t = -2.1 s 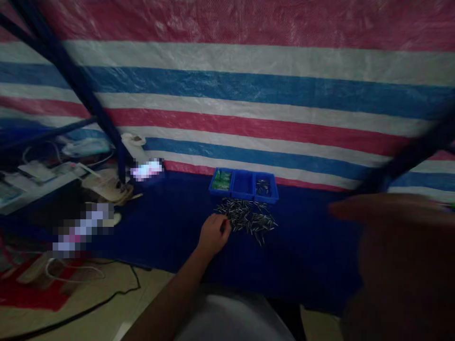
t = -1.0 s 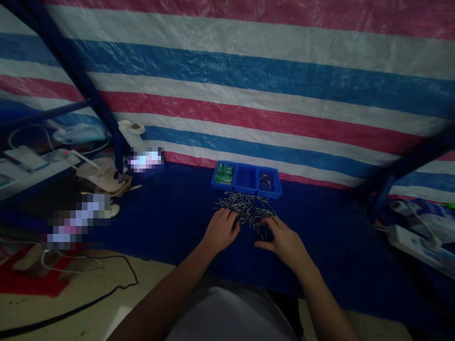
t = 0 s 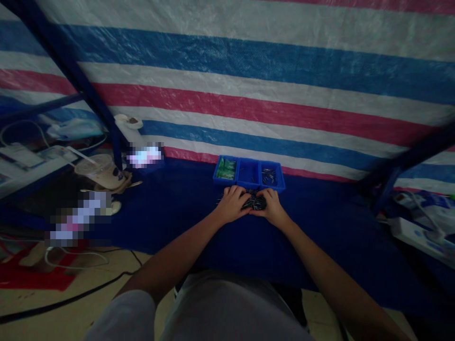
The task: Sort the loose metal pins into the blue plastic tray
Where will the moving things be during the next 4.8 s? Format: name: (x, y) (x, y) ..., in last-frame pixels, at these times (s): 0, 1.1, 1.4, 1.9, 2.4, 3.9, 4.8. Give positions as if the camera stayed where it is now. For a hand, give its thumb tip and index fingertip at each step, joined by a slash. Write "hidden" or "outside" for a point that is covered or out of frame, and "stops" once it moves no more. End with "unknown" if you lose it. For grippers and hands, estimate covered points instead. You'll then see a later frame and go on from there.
left hand: (251, 209)/(251, 198) (243, 199)/(247, 198) (239, 196)/(243, 195) (240, 197)/(244, 196) (241, 200)/(246, 199) (248, 198)/(249, 199) (247, 201)/(247, 204)
right hand: (250, 211)/(256, 197) (271, 220)/(282, 220) (271, 219)/(275, 215) (275, 218)/(273, 213) (280, 215)/(280, 207) (255, 200)/(260, 201) (258, 203)/(255, 203)

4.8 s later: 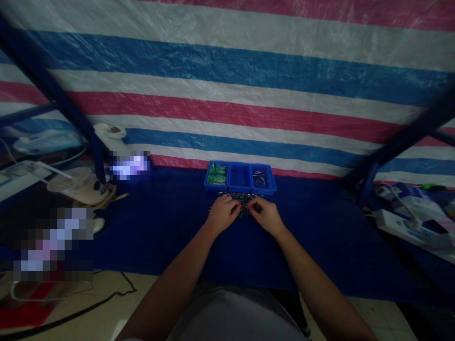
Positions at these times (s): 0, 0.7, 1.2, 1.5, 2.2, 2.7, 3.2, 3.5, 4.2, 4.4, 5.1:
left hand: (239, 206)/(239, 208) (239, 199)/(239, 200) (239, 198)/(239, 198) (239, 198)/(239, 197) (238, 207)/(239, 209) (239, 202)/(239, 204) (237, 202)/(238, 203) stops
right hand: (250, 207)/(248, 207) (248, 199)/(243, 200) (247, 199)/(243, 197) (247, 199)/(242, 196) (250, 208)/(244, 204) (249, 203)/(243, 201) (248, 204)/(242, 200) stops

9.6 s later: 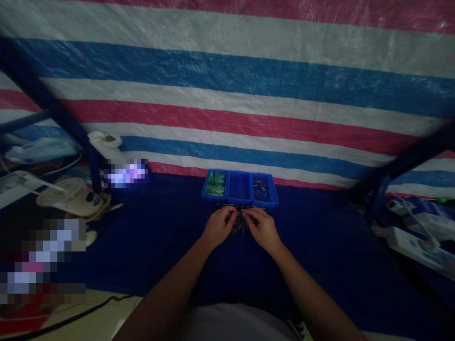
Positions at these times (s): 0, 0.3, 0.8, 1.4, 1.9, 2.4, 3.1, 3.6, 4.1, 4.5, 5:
right hand: (246, 215)/(240, 211) (247, 213)/(241, 210) (247, 214)/(243, 210) (247, 214)/(242, 211) (246, 214)/(242, 212) (246, 215)/(241, 210) (246, 212)/(243, 214) (247, 211)/(245, 219) (244, 215)/(242, 211) (246, 213)/(243, 218) (244, 215)/(242, 212)

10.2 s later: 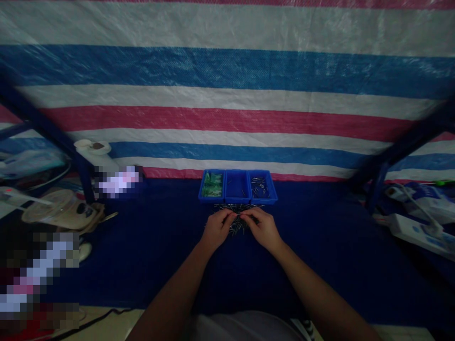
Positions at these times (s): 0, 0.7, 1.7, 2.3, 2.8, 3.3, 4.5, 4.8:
single metal pin: (238, 214) (240, 214) (240, 214) (238, 214) (240, 215) (240, 214) (259, 195) hidden
right hand: (242, 215)/(239, 215) (245, 212)/(242, 218) (244, 213)/(242, 219) (241, 216)/(239, 215) (244, 214)/(241, 218) (242, 214)/(239, 216) (263, 196)/(257, 196) (247, 214)/(244, 210)

